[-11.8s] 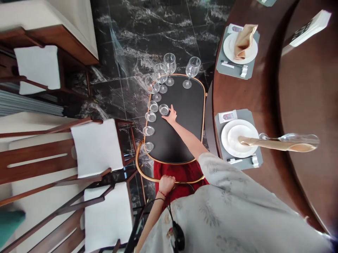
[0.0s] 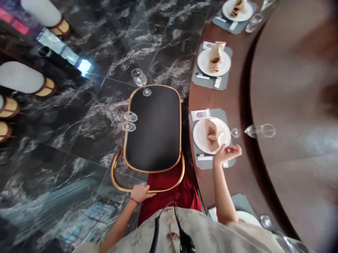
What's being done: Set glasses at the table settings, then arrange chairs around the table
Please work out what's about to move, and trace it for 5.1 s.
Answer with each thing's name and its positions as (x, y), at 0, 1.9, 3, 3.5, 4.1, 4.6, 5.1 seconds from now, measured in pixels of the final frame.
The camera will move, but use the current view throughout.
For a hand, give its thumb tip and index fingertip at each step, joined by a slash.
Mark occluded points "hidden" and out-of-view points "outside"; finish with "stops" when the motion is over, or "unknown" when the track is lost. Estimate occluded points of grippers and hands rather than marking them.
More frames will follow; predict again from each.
black serving cart with gold frame: (153, 129) (157, 78) (157, 69) (159, 50) (173, 27) (178, 36) (176, 18)
clear stemmed wine glass: (141, 80) (141, 80) (164, 18) (253, 62) (257, 80) stops
clear glass tumbler: (130, 117) (130, 117) (130, 117) (130, 117) (130, 117) (164, 12) (174, 9)
clear glass tumbler: (129, 127) (245, 145) (248, 130) (248, 130) hidden hidden hidden
left hand: (156, 193)/(148, 192) (153, 127)/(145, 127) (148, 100)/(146, 106) (146, 83)/(143, 85) (159, 56)/(152, 58) (167, 54)/(163, 62) (167, 36)/(161, 46)
right hand: (224, 143)/(236, 141) (238, 142)/(252, 152) (160, 24)/(163, 27) (247, 54)/(248, 55) (237, 59)/(238, 62) (162, 15)/(168, 11) (170, 8)/(176, 11)

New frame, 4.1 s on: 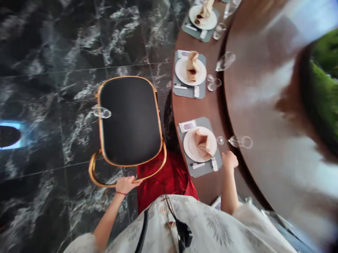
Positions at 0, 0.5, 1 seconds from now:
black serving cart with gold frame: (130, 122) (137, 116) (128, 108)
clear glass tumbler: (102, 112) (103, 103) (118, 106)
left hand: (139, 181)/(131, 183) (145, 168)/(143, 171) (136, 153)/(131, 156)
right hand: (220, 150)/(221, 150) (106, 110)/(111, 99) (116, 111)/(124, 106)

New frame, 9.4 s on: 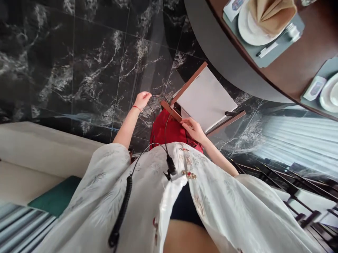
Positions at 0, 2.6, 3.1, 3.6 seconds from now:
wooden chair with white seat: (203, 102) (99, 55) stops
right hand: (182, 124)/(181, 121) (65, 148)/(71, 146) (52, 144)/(68, 139) (71, 134)/(79, 136)

